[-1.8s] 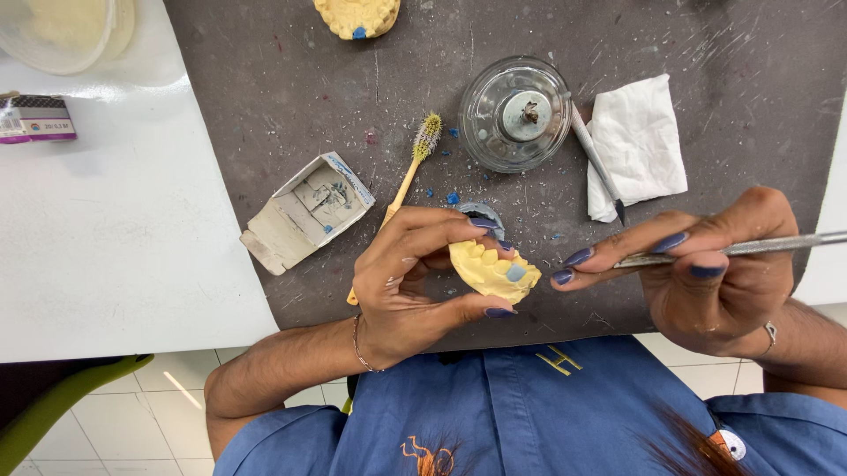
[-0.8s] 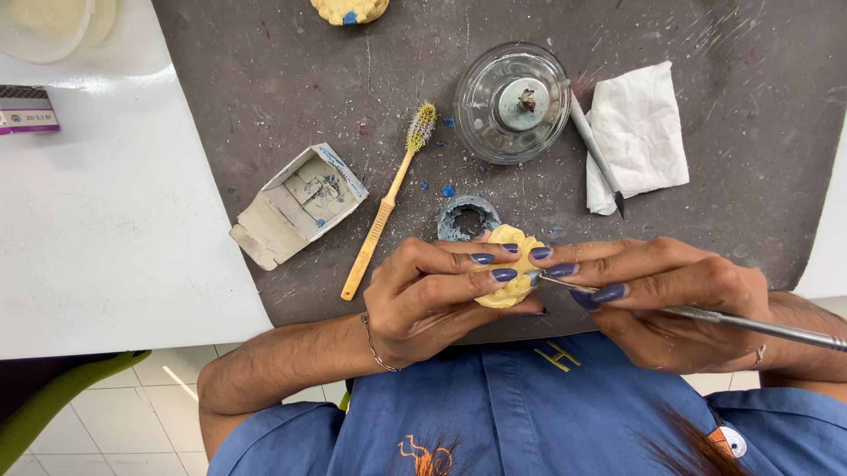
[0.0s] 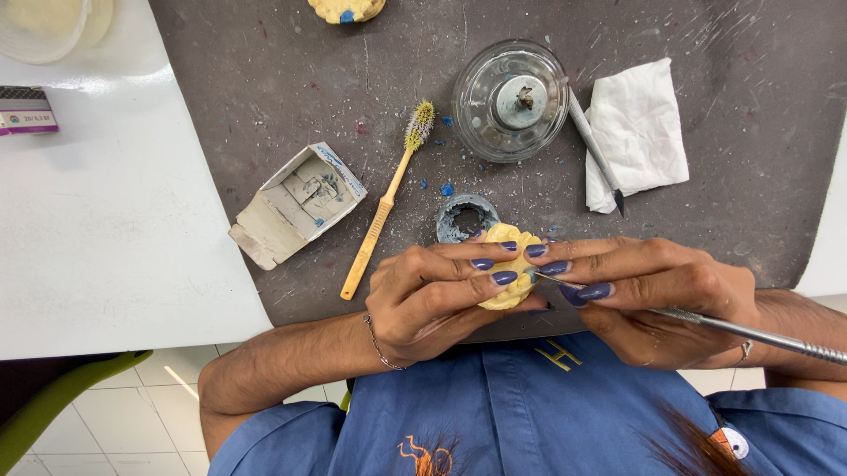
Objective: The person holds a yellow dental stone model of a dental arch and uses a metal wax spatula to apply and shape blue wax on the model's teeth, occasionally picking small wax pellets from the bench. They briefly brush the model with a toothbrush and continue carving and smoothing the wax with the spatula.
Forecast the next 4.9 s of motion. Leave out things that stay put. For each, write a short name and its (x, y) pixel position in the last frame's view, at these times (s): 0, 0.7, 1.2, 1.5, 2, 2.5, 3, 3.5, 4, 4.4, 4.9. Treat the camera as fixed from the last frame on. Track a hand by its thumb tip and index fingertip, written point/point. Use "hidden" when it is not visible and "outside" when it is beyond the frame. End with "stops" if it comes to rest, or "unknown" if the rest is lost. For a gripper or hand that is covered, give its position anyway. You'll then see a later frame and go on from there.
thin metal wax spatula: (691, 317) (684, 326) (690, 322) (691, 322) (690, 325) (691, 327) (758, 268) (757, 224) (711, 269) (696, 277) (723, 255)
left hand: (525, 310)/(497, 287) (524, 308)/(499, 289) (526, 301)/(502, 289) (523, 302)/(500, 285) (525, 309)/(496, 282) (522, 308)/(495, 284) (519, 319)/(474, 265) (516, 326)/(502, 304) (522, 316)/(502, 271) (522, 304)/(477, 245) (515, 303)/(505, 243)
right hand: (576, 305)/(597, 287) (572, 309)/(600, 290) (574, 307)/(601, 289) (571, 308)/(591, 291) (574, 315)/(590, 305) (568, 316)/(587, 301) (667, 277)/(685, 241) (743, 229)/(709, 192) (617, 274)/(630, 249) (582, 284)/(594, 264) (617, 258)/(634, 233)

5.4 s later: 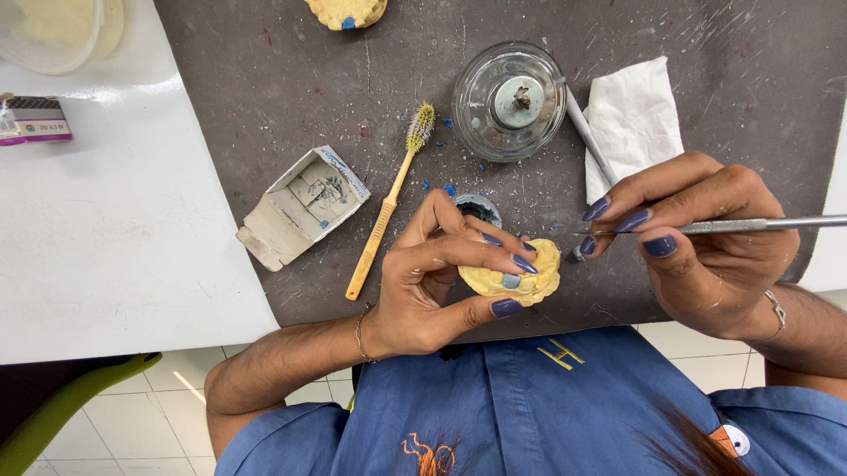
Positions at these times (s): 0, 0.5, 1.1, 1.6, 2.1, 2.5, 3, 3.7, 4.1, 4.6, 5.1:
yellow dental stone model: (511, 272) (507, 281) (496, 271) (492, 255) (486, 248) (473, 243) (477, 260) (486, 302) (480, 275) stops
thin metal wax spatula: (721, 226) (724, 212) (716, 187) (627, 86) (626, 105) stops
silver-handled craft knife: (590, 145) (590, 145) (590, 145) (593, 146) (707, 83) (687, 293) (661, 338) (682, 342) (671, 333) stops
left hand: (509, 310)/(508, 273) (499, 314)/(503, 278) (497, 311)/(490, 263) (500, 292)/(482, 212) (498, 281)/(499, 228) (471, 276)/(487, 226) (480, 316)/(485, 258) (508, 341)/(484, 315) (508, 343)/(494, 266) (508, 338)/(493, 257) (509, 336)/(492, 256)
right hand: (660, 235)/(657, 211) (632, 200)/(679, 168) (622, 189)/(686, 130) (610, 161)/(635, 129) (711, 145)/(713, 118) (612, 273)/(630, 245) (599, 318)/(619, 288) (647, 338)/(664, 312) (630, 326)/(653, 295) (613, 317)/(647, 292) (607, 310)/(647, 293)

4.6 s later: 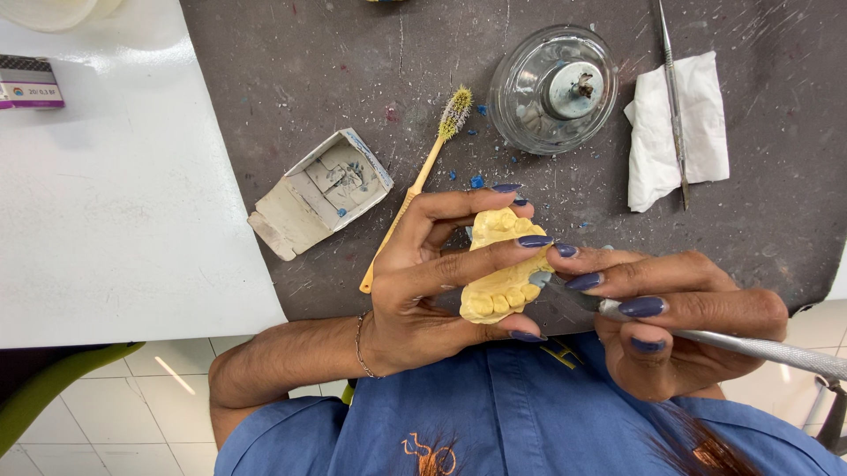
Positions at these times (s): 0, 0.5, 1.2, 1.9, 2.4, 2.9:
right hand: (645, 321)/(679, 296) (636, 313)/(677, 297) (649, 316)/(679, 294) (632, 307)/(686, 295) (647, 328)/(685, 297) (642, 317)/(684, 295)

